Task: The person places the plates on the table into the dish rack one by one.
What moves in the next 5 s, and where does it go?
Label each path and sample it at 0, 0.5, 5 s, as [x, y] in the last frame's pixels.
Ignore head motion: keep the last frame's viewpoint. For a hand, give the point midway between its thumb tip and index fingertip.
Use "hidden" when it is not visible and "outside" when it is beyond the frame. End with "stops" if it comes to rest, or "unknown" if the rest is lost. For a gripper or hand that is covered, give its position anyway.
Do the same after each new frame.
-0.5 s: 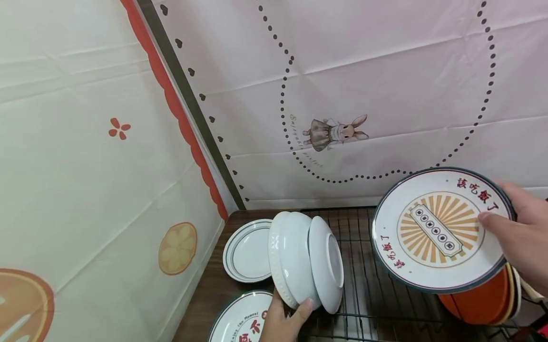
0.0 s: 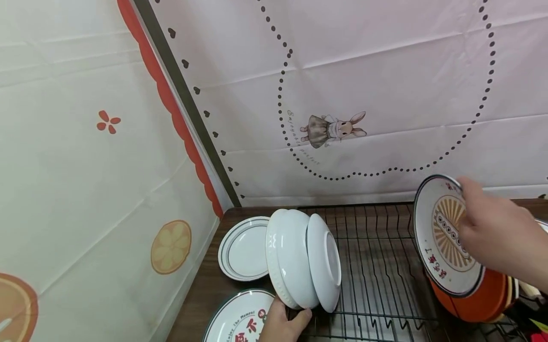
white plate with orange sunburst: [449, 235] [435, 258] [427, 273]
right hand: [452, 194] [430, 221] unknown

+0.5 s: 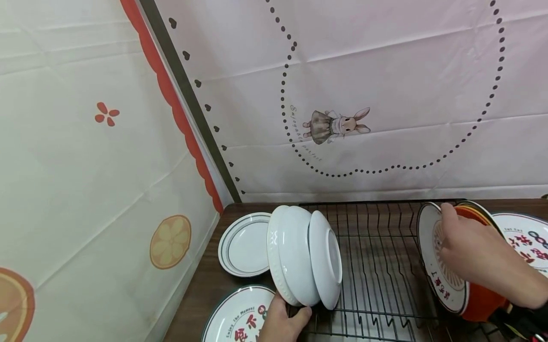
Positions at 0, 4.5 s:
white plate with orange sunburst: [441, 258] [433, 274]

